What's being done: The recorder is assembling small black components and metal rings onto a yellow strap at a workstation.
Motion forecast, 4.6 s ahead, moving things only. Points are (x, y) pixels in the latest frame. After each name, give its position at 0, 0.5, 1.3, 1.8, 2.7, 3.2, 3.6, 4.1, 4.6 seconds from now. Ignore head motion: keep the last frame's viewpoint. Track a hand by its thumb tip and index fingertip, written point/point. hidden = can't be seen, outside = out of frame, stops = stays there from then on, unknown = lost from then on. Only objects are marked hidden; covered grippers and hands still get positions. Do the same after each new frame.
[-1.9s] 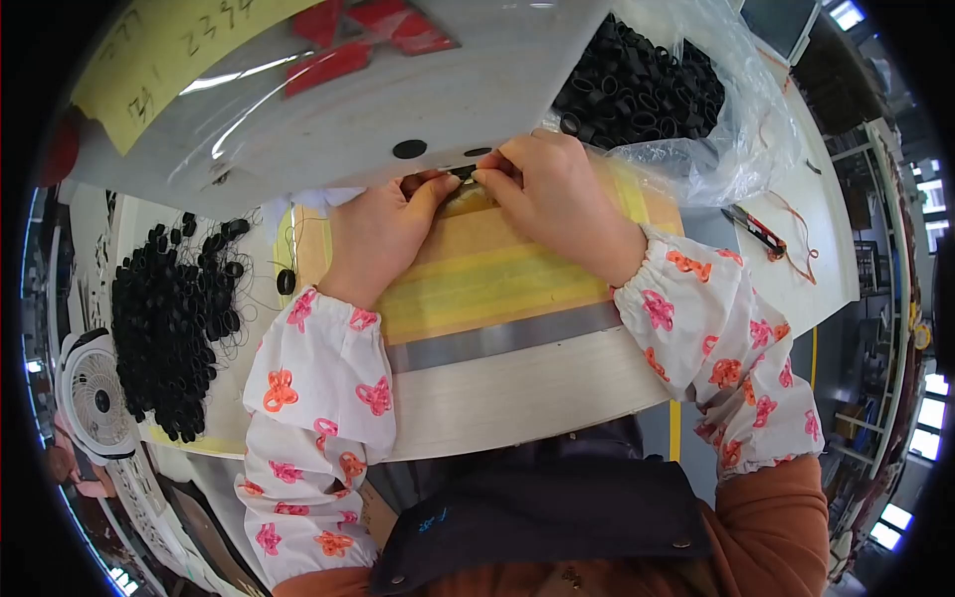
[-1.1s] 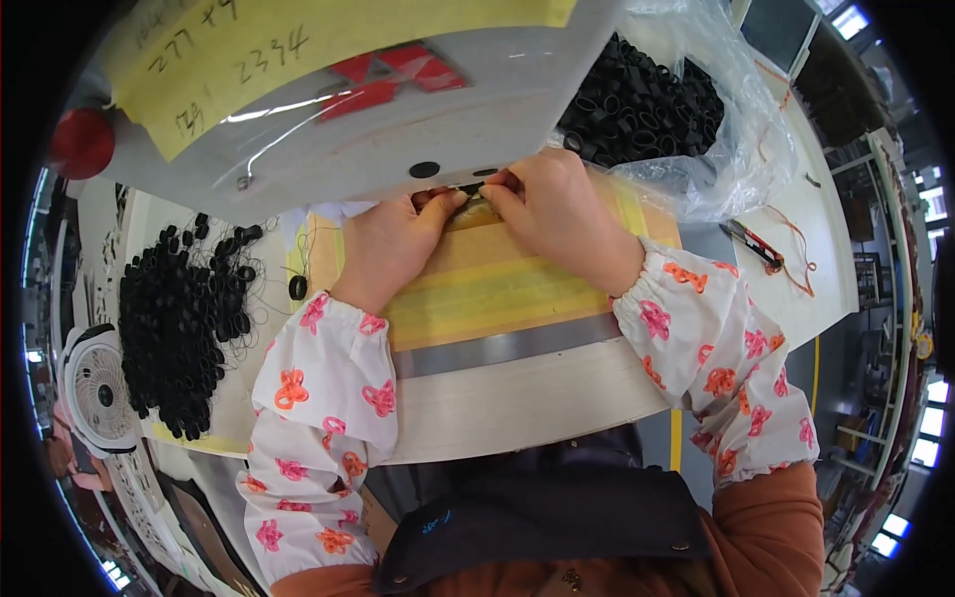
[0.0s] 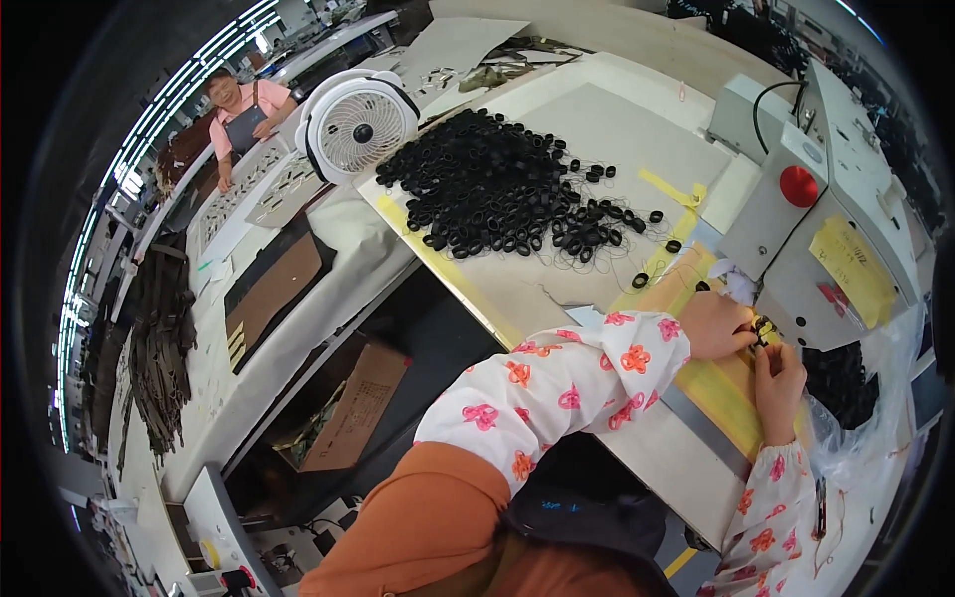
small black strap loop: (757, 337) (741, 324) (711, 301) (711, 301) (711, 301) (711, 301) (711, 301) (711, 301) hidden
small black strap loop: hidden hidden hidden (768, 362) (752, 373) (749, 360) (746, 349) (747, 343) (750, 339)
left hand: (748, 341)/(733, 337) (716, 290)/(707, 282) (743, 343)/(738, 328) (726, 325)/(733, 326) (745, 393)/(751, 364) (751, 358)/(745, 347) (740, 346)/(740, 341) (740, 345)/(738, 331) (742, 337)/(733, 329)
right hand: (762, 350)/(767, 357) (816, 346)/(821, 346) (821, 354)/(830, 343) (771, 363)/(776, 351) (755, 376)/(761, 360) (752, 365)/(762, 355) (748, 359)/(758, 351) (754, 354)/(760, 352) (762, 350)/(763, 350)

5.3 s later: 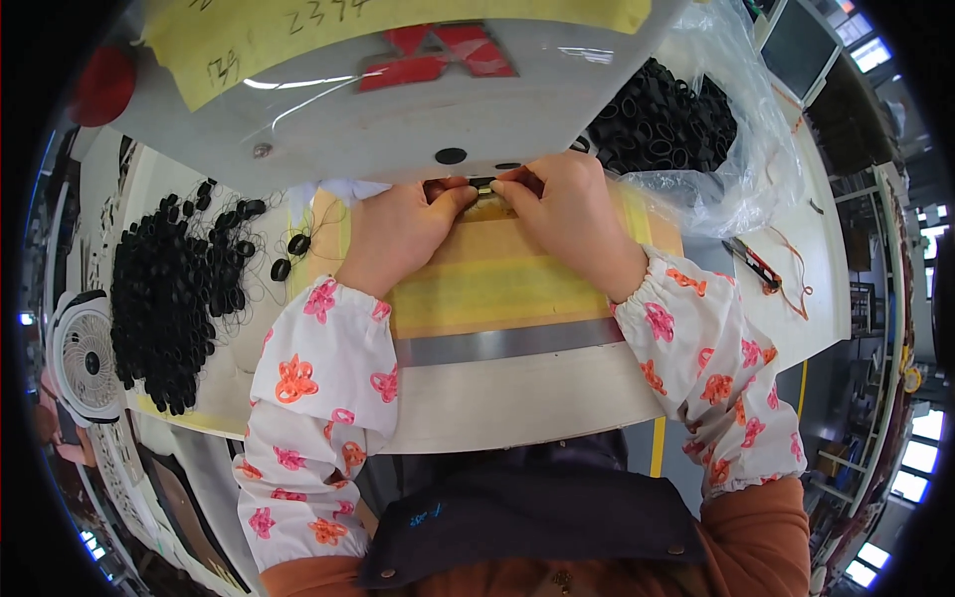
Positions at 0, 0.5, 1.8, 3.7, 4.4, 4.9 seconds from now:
small black strap loop: (480, 182) (482, 184) (484, 167) (510, 202) (491, 198) (491, 217)
left hand: (465, 189)/(456, 187) (467, 191)/(456, 190) (465, 180)/(447, 183) (491, 213)/(489, 198) (481, 215)/(475, 200) (482, 229)/(474, 213)
right hand: (509, 181)/(521, 179) (510, 182)/(520, 180) (509, 174)/(526, 170) (518, 201)/(519, 186) (498, 196)/(503, 194) (502, 215)/(513, 207)

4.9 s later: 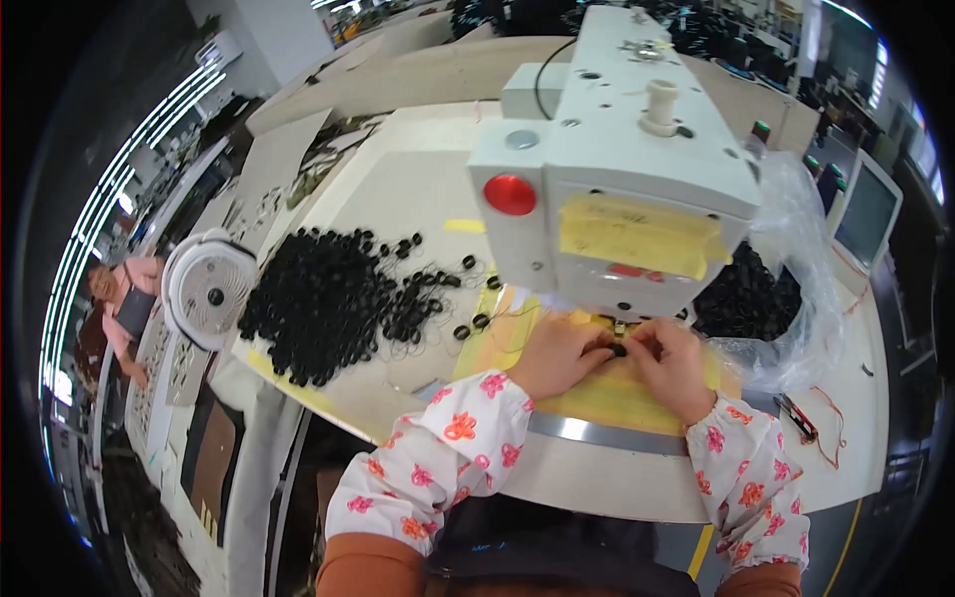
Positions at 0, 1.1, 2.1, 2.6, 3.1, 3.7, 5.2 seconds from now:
small black strap loop: (618, 349) (626, 342) (621, 342) (624, 337) (623, 339) (618, 339) (621, 325)
left hand: (609, 356)/(606, 343) (617, 346)/(613, 337) (614, 348)/(609, 338) (616, 343)/(610, 334) (615, 345)/(611, 336) (611, 344)/(606, 334) (607, 331)/(600, 322)
right hand: (626, 349)/(635, 346) outside (558, 448)/(554, 438) (643, 344)/(645, 342) (638, 348)/(641, 345) (632, 349)/(636, 346) (630, 331)/(636, 326)

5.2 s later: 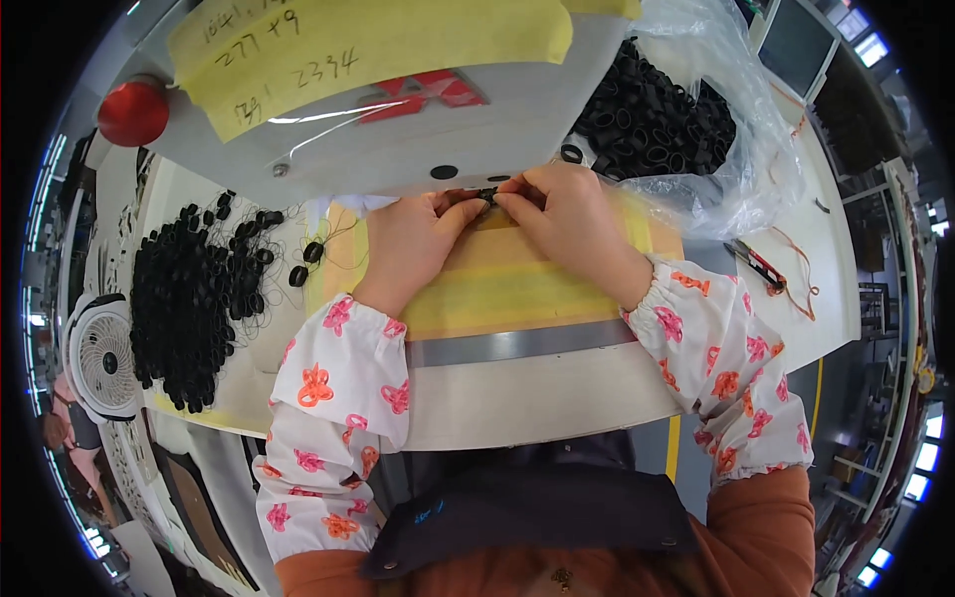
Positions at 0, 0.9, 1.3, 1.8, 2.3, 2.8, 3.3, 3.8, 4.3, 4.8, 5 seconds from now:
small black strap loop: (488, 194) (492, 192) (484, 191) (494, 189) (409, 226) (375, 234) stops
small black strap loop: hidden hidden hidden hidden hidden hidden (534, 212) (542, 201) (507, 198) (531, 215) hidden
left hand: (476, 206)/(467, 196) (475, 200)/(465, 197) (469, 197)/(462, 197) (481, 194)/(464, 204) (384, 215)/(365, 231) (285, 222)/(287, 202) (483, 211)/(466, 192) (486, 208)/(473, 190) (466, 197)/(466, 186) (542, 227)/(508, 227) (522, 222)/(491, 224)
right hand: (504, 197)/(512, 189) (512, 192)/(523, 188) (507, 193)/(521, 188) (513, 188)/(524, 188) (530, 134)/(544, 134) (567, 122)/(567, 116) (539, 212)/(530, 198) (550, 210)/(540, 195) (510, 210)/(511, 185) (552, 223)/(539, 196) (519, 226)/(499, 205)

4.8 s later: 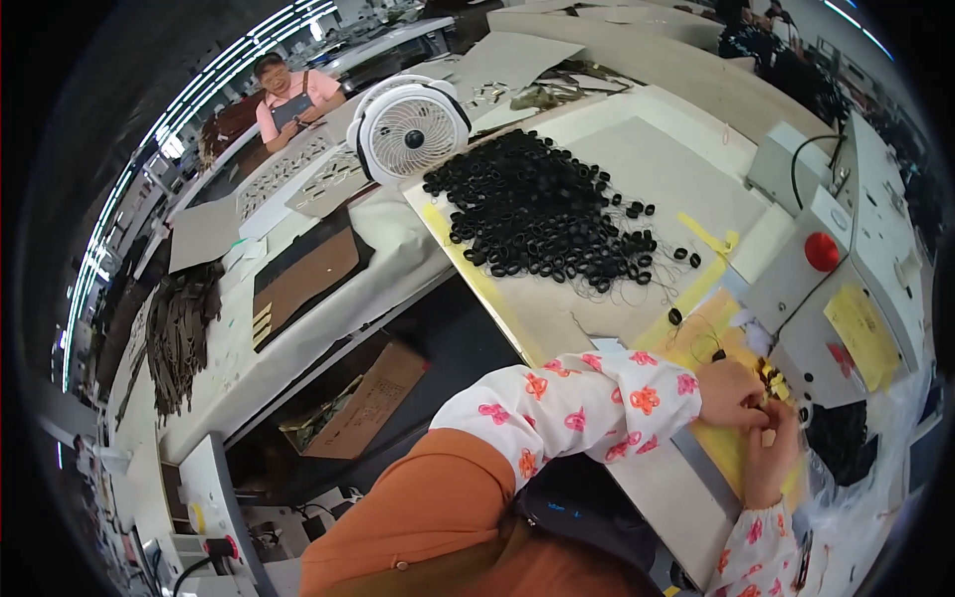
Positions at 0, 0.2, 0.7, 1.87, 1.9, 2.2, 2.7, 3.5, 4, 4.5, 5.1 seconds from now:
small black strap loop: (758, 407) hidden hidden (753, 374) (755, 373) (757, 372) (754, 376) (755, 368) (747, 375) (744, 385) (751, 391)
left hand: (759, 418)/(741, 402) (750, 407)/(733, 392) (744, 399)/(738, 389) (746, 371)/(739, 364) (747, 371)/(740, 364) (750, 368)/(742, 362) (748, 370)/(736, 365) (748, 365)/(735, 357) (735, 368)/(733, 354) (731, 389)/(741, 387) (736, 393)/(742, 385)
right hand: (759, 422)/(772, 402) (747, 407)/(756, 388) (748, 408)/(758, 399) (761, 387)/(765, 388) (761, 387)/(765, 388) (765, 385)/(767, 386) (766, 390)/(768, 391) (765, 383)/(771, 388) (754, 387)/(761, 389) (744, 389)/(747, 389) (751, 396)/(755, 401)

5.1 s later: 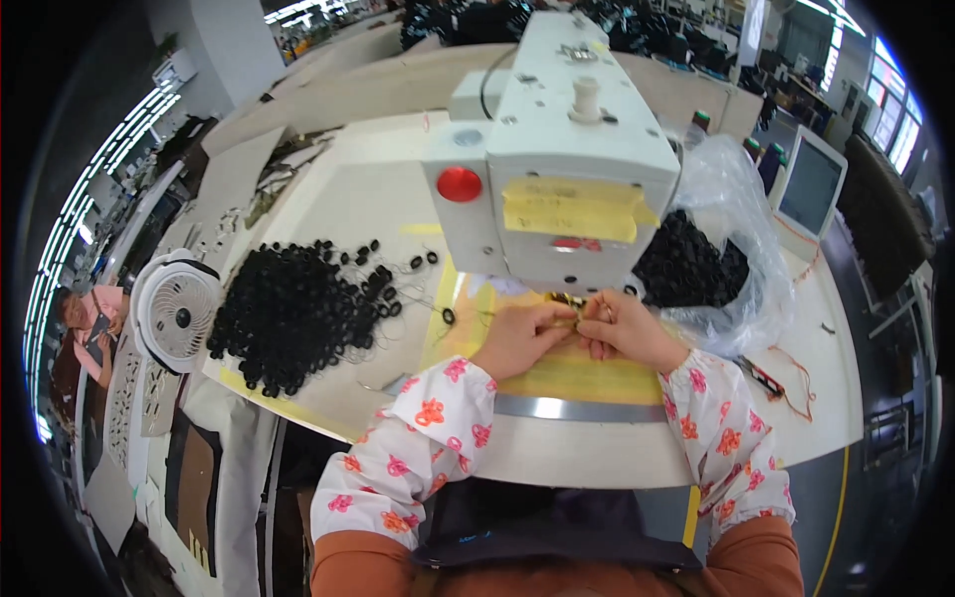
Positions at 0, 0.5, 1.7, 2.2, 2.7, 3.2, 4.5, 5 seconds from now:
small black strap loop: (579, 318) (568, 307) (575, 310) (574, 311) (576, 307) (575, 306) (550, 312) hidden
left hand: (566, 331)/(569, 319) (561, 314)/(553, 305) (563, 308)/(556, 309) (564, 310)/(558, 310) (565, 307)/(557, 307) (565, 306)/(555, 308) (541, 316)/(523, 317) (537, 321)/(537, 304)
right hand: (582, 323)/(590, 322) (581, 310)/(588, 305) (590, 310)/(597, 308) (591, 314)/(599, 313) (593, 307)/(600, 308) (593, 308)/(598, 310) (589, 293)/(600, 294) (655, 264)/(651, 260)

